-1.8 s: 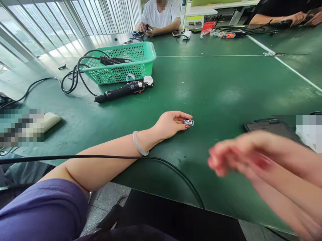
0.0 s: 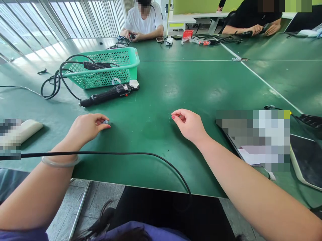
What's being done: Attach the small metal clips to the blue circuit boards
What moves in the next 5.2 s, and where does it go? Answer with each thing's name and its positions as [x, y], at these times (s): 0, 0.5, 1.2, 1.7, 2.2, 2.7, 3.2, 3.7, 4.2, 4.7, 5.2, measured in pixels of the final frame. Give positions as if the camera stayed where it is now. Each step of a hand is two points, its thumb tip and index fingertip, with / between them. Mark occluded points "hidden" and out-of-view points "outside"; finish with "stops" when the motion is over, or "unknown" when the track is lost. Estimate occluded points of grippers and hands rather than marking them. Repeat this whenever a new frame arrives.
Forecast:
small blue circuit board: [106, 122] [102, 118] [169, 115] [168, 115] [173, 118] [173, 117] [173, 117] [173, 116] [174, 116] [169, 117] [171, 119]
left hand: [110, 125]/[107, 123] [106, 120]/[107, 115] [171, 112]/[176, 112] [171, 119]/[175, 111] [177, 124]/[179, 111] [174, 123]/[180, 111] [175, 122]/[180, 110] [176, 122]/[179, 110] [177, 122]/[180, 111] [170, 116]/[171, 113] [173, 121]/[170, 116]
right hand: [173, 117]/[171, 117] [174, 118]/[171, 118] [181, 126]/[171, 125] [179, 118]/[175, 119] [176, 116]/[177, 117] [177, 116]/[176, 119] [177, 115]/[177, 119] [177, 114]/[178, 119] [176, 115]/[177, 119] [185, 132]/[186, 131] [183, 123]/[181, 126]

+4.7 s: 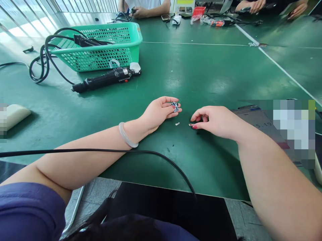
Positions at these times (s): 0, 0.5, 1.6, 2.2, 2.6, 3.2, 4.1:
small blue circuit board: [175, 106] [178, 109] [180, 110] [187, 118] [186, 114] [174, 103] [180, 108]
tiny silver metal clip: [177, 124] [177, 124] [177, 124] hidden hidden [177, 124] [188, 105]
left hand: [176, 106]/[178, 102] [180, 111]/[177, 106] [180, 112]/[180, 107] [190, 114]/[191, 115] [186, 110]/[188, 110] [174, 104]/[177, 98] [182, 112]/[180, 105]
right hand: [192, 125]/[193, 124] [191, 114]/[188, 118] [192, 116]/[190, 122] [194, 110]/[187, 118] [193, 108]/[187, 113] [181, 119]/[179, 125] [192, 107]/[187, 109]

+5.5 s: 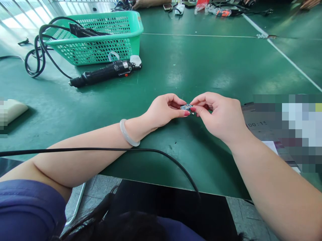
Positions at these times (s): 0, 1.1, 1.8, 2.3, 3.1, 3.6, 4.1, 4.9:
left hand: [192, 115]/[184, 106] [191, 116]/[183, 107] [189, 110]/[183, 102] [190, 111]/[183, 103] [190, 113]/[182, 104] [187, 119]/[185, 108] stops
right hand: [194, 107]/[190, 107] [196, 109]/[187, 105] [194, 111]/[192, 115] [193, 108]/[192, 110] [192, 115]/[191, 115] [200, 109]/[195, 113] [193, 108]/[188, 114] [193, 111]/[191, 107]

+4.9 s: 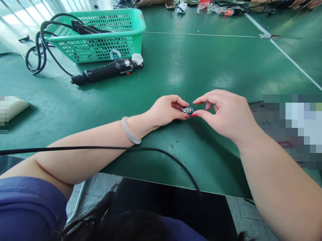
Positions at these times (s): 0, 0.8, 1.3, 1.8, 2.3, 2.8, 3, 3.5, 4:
small blue circuit board: [188, 110] [187, 103] [185, 104] [176, 104] [112, 95] [113, 105] [111, 105] [140, 99] [172, 93]
left hand: [189, 118]/[187, 107] [186, 116]/[185, 94] [187, 109]/[188, 97] [180, 107]/[186, 105] [116, 100]/[117, 95] [116, 110]/[116, 106] [112, 106]/[115, 100] [164, 100]/[167, 99] [171, 89]/[178, 85]
right hand: [194, 110]/[193, 106] [191, 106]/[191, 104] [188, 105]/[189, 105] [178, 110]/[182, 110] [176, 109]/[181, 104] [179, 107]/[182, 103] [182, 105]/[182, 103] [186, 104]/[182, 105] [179, 118]/[175, 114]

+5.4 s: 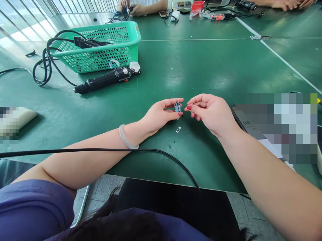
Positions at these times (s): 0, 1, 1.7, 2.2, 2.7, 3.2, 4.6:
small blue circuit board: [178, 107] [179, 106] [179, 108] [179, 107] [177, 105] [174, 104] [171, 102]
left hand: [182, 115]/[185, 101] [182, 112]/[187, 100] [177, 114]/[189, 99] [177, 112]/[190, 100] [179, 112]/[186, 100] [173, 104]/[179, 99] [170, 103]/[171, 97]
right hand: [185, 106]/[187, 106] [187, 108]/[182, 113] [188, 107]/[185, 115] [188, 108]/[186, 116] [186, 107]/[185, 108] [186, 109]/[183, 111] [180, 118]/[178, 118]

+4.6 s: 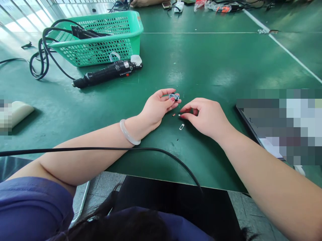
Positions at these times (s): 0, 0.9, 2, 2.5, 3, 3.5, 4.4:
small blue circuit board: [174, 97] [181, 104] [184, 104] [190, 109] [189, 110] [188, 111] [177, 97]
tiny silver metal clip: [180, 115] [184, 102] hidden hidden hidden hidden hidden
tiny copper metal clip: [174, 114] hidden [193, 102] [193, 107] [192, 109] [191, 110] hidden
left hand: [174, 99]/[175, 92] [185, 109]/[183, 99] [184, 105]/[186, 100] [192, 110]/[196, 107] [191, 112]/[196, 107] [189, 114]/[194, 109] [174, 99]/[179, 91]
right hand: [183, 114]/[181, 114] [189, 102]/[183, 103] [200, 98]/[195, 103] [196, 102]/[193, 110] [195, 104]/[192, 112] [199, 103]/[192, 113] [184, 124]/[183, 124]

